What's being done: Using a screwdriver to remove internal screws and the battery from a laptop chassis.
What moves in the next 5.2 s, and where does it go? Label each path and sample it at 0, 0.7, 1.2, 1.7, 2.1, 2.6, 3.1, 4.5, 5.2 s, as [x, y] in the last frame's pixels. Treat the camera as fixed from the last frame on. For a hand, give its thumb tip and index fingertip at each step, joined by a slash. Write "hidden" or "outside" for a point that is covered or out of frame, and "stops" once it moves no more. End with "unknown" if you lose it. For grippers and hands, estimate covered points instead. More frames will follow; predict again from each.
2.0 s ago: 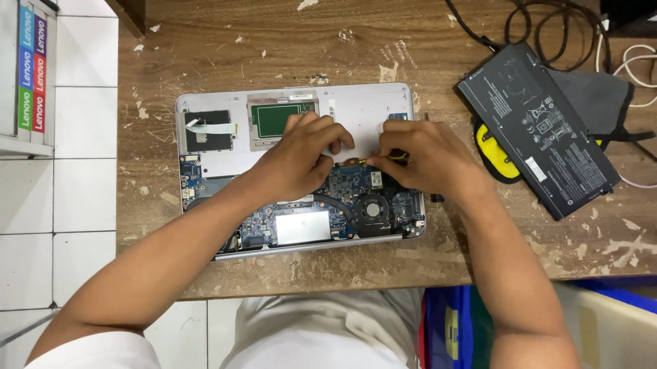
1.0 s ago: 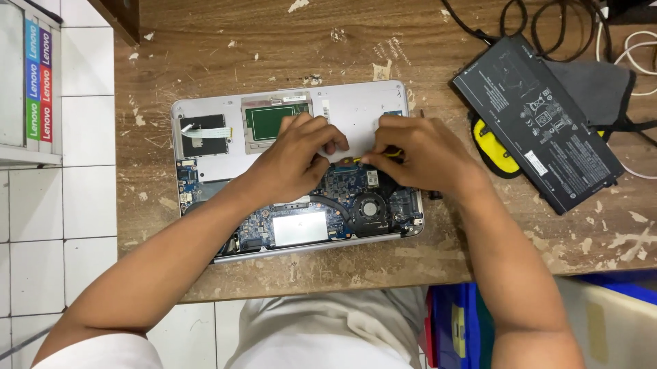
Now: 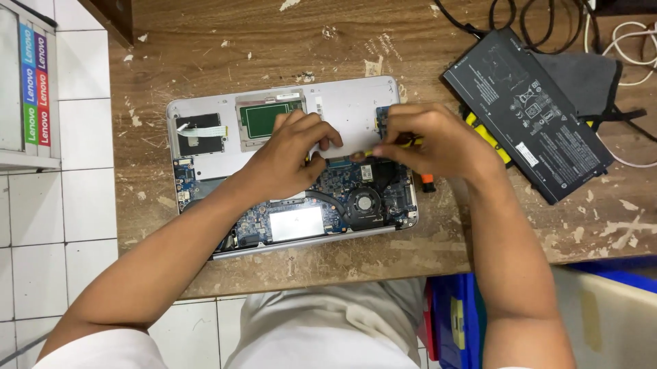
yellow-handled tool: [400, 147] [433, 135] [429, 121] stops
left hand: [315, 159]/[335, 151] [332, 155]/[335, 151] [329, 158]/[331, 152] [331, 162]/[330, 155] [333, 163]/[332, 156] [332, 161]/[332, 157] [333, 163]/[333, 157] [327, 166]/[332, 165] [327, 166]/[330, 165]
right hand: [380, 154]/[388, 153] [425, 104]/[434, 104] [356, 155]/[358, 151] [347, 159]/[345, 156] [346, 159]/[342, 155] [347, 159]/[343, 157] [347, 161]/[341, 158] stops

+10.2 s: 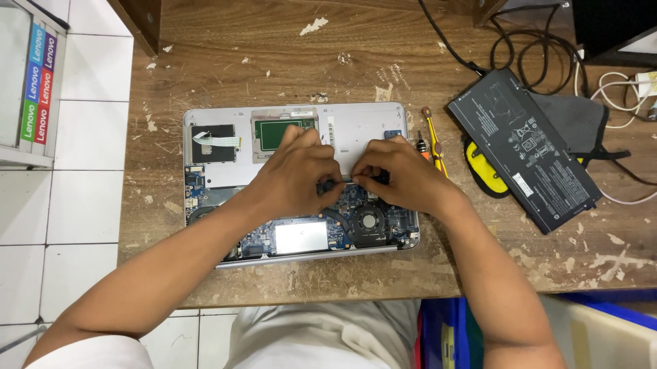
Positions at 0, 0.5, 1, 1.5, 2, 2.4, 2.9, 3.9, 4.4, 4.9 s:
black laptop battery: [525, 151] [525, 151] [525, 151] [525, 151] [525, 151] [525, 151] [525, 151] [536, 145] [532, 145] [416, 130]
left hand: [339, 187]/[331, 188] [336, 189]/[329, 186] [337, 188]/[327, 188] [311, 143]/[311, 126] [310, 146]/[310, 144] [308, 142]/[306, 143] [307, 143]/[310, 135] [325, 154]/[331, 141] [323, 150]/[329, 146] [271, 106]/[271, 111]
right hand: [357, 181]/[356, 177] [357, 182]/[357, 179] [358, 182]/[356, 178] [359, 183]/[356, 178] [358, 181]/[355, 178] [359, 182]/[355, 177] [358, 183]/[356, 178] [461, 140]/[521, 80] [461, 147]/[508, 78] [364, 174]/[361, 74]

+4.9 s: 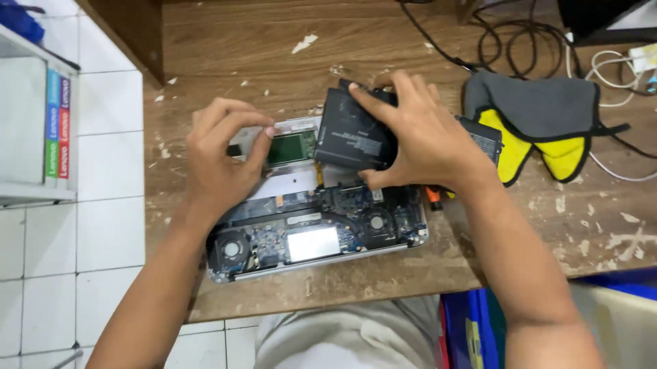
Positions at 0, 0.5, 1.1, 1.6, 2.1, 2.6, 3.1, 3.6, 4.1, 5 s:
black laptop battery: [408, 133] [283, 163] [252, 169] [265, 157] [264, 158] [259, 166] [265, 165] [268, 166] [259, 164] [299, 153]
left hand: [271, 125]/[272, 130] [184, 137]/[184, 134] [207, 166]/[199, 164] [196, 167]/[207, 155] [202, 170]/[215, 167] [201, 170]/[210, 169] [201, 172]/[211, 166] [205, 163]/[209, 163] [229, 167]/[209, 137] [282, 195]/[267, 135]
right hand: [366, 178]/[352, 86] [273, 209]/[235, 133] [265, 206]/[227, 143] [276, 198]/[230, 122] [266, 199]/[231, 126] [261, 203]/[224, 137] [259, 205]/[226, 144] [262, 206]/[233, 147] [321, 151]/[305, 123] [386, 161]/[368, 111]

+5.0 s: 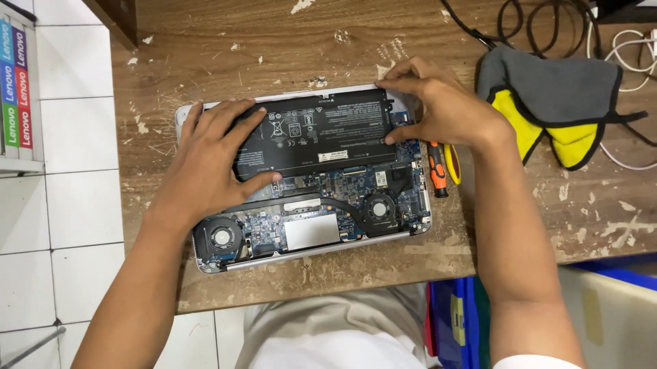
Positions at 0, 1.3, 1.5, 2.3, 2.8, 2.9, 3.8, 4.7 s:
black laptop battery: [303, 136] [300, 162] [299, 164] [292, 168] [291, 170] [291, 169] [297, 170] [299, 168]
orange and black screwdriver: [436, 166] [436, 166] [436, 166] [436, 166] [436, 166] [436, 166] [416, 127] [363, 92]
opened silver laptop: [305, 177] [302, 202] stops
left hand: [280, 180]/[264, 112] [301, 202]/[281, 129] [325, 198]/[323, 139] [358, 195]/[360, 156] [362, 194]/[378, 149] [362, 194]/[378, 149] [365, 197]/[378, 149] [349, 144]/[323, 94]
right hand: [393, 144]/[376, 88] [389, 141]/[382, 126] [390, 137]/[386, 124] [384, 129]/[385, 121] [387, 140]/[388, 127] [386, 138]/[388, 128] [409, 119]/[417, 114] [363, 102]/[358, 93]

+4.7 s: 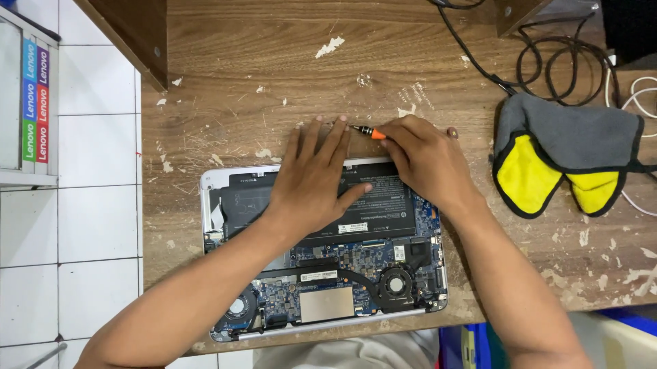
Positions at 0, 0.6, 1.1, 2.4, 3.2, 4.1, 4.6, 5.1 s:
orange and black screwdriver: [386, 136] [413, 152] [414, 161] [406, 179] [408, 181] [404, 189] [401, 191] [400, 197]
left hand: [372, 186]/[345, 135] [360, 167]/[358, 146] [363, 176]/[360, 165] [357, 174]/[352, 172] [358, 174]/[353, 172] [353, 178]/[350, 176] [351, 179]/[349, 177] [350, 204]/[345, 187]
right hand: [384, 142]/[380, 134] [402, 155]/[396, 144] [409, 163]/[404, 154] [400, 177]/[394, 168] [402, 177]/[395, 168] [398, 184]/[390, 175] [395, 185]/[388, 177] [395, 188]/[390, 181]

